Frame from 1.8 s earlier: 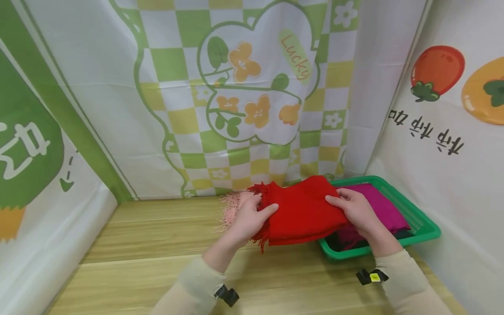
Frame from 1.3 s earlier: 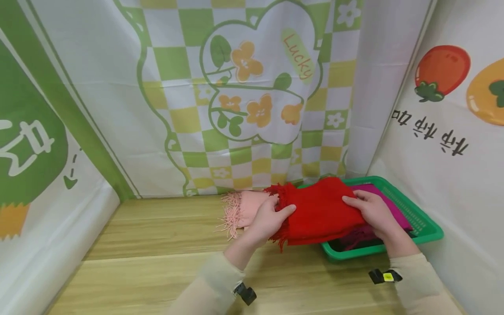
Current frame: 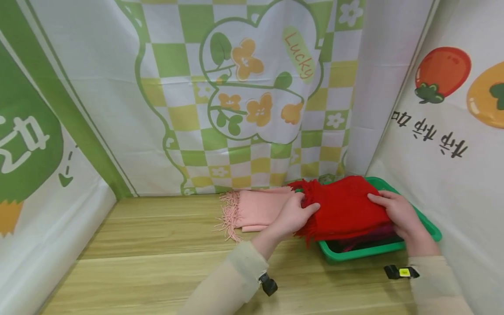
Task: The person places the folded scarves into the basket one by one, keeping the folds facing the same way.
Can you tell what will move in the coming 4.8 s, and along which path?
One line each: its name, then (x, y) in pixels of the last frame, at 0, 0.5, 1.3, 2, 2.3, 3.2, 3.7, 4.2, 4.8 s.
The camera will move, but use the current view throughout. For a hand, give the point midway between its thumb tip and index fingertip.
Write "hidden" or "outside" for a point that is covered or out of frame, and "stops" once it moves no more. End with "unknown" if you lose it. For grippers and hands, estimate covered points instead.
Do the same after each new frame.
red fringed scarf: (343, 208) (353, 204) (364, 205) (364, 205) (362, 207) (361, 211) stops
left hand: (306, 201) (314, 193) (325, 195) (328, 196) (330, 198) (323, 200) (324, 202) stops
right hand: (362, 190) (372, 187) (377, 190) (383, 189) (382, 191) (377, 199) stops

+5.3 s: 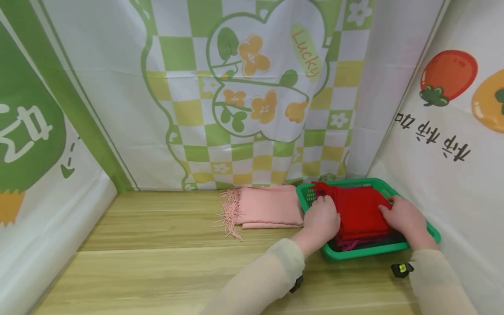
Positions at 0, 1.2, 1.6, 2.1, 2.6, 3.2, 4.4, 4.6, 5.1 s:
left hand: (324, 207) (304, 196) (298, 196) (290, 194) (278, 193) (262, 194) (238, 195) (237, 196) (235, 199)
right hand: (376, 202) (353, 196) (338, 195) (323, 193) (308, 193) (288, 198) (271, 205) (270, 208) (272, 214)

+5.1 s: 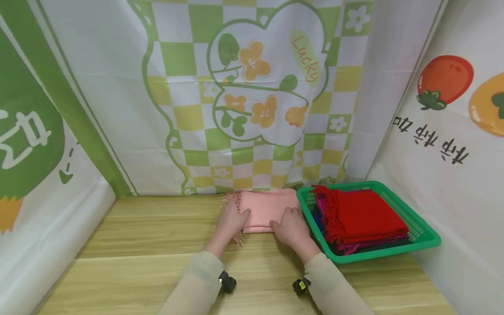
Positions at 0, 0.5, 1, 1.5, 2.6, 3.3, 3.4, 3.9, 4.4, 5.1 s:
light pink fringed scarf: (265, 211) (266, 210) (266, 211) (265, 212) (263, 214) (261, 217) (261, 218) (260, 218) (260, 220) (259, 222)
left hand: (235, 202) (240, 210) (240, 214) (238, 219) (237, 219) (232, 216) stops

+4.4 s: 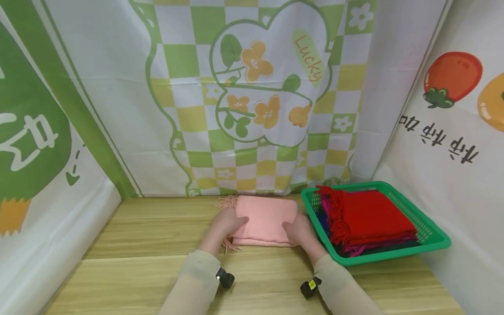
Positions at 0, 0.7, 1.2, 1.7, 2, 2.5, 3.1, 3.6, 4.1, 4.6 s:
right hand: (283, 221) (281, 224) (281, 222) (281, 221) (280, 221) (279, 220) (278, 221) (278, 220) (277, 217) (275, 215)

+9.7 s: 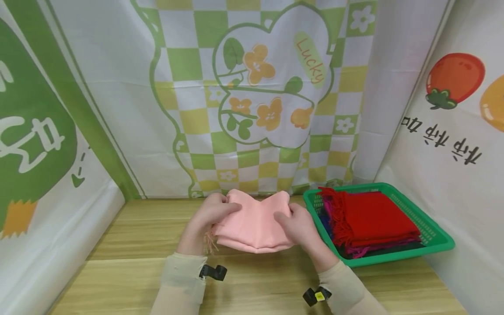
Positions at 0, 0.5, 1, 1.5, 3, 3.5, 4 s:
light pink fringed scarf: (256, 222) (257, 220) (263, 220) (276, 218) (319, 216) (335, 216) (351, 211)
left hand: (227, 207) (228, 207) (233, 207) (242, 207) (280, 209) (296, 208) (310, 206)
right hand: (272, 213) (274, 210) (280, 206) (293, 206) (334, 200) (348, 197) (363, 194)

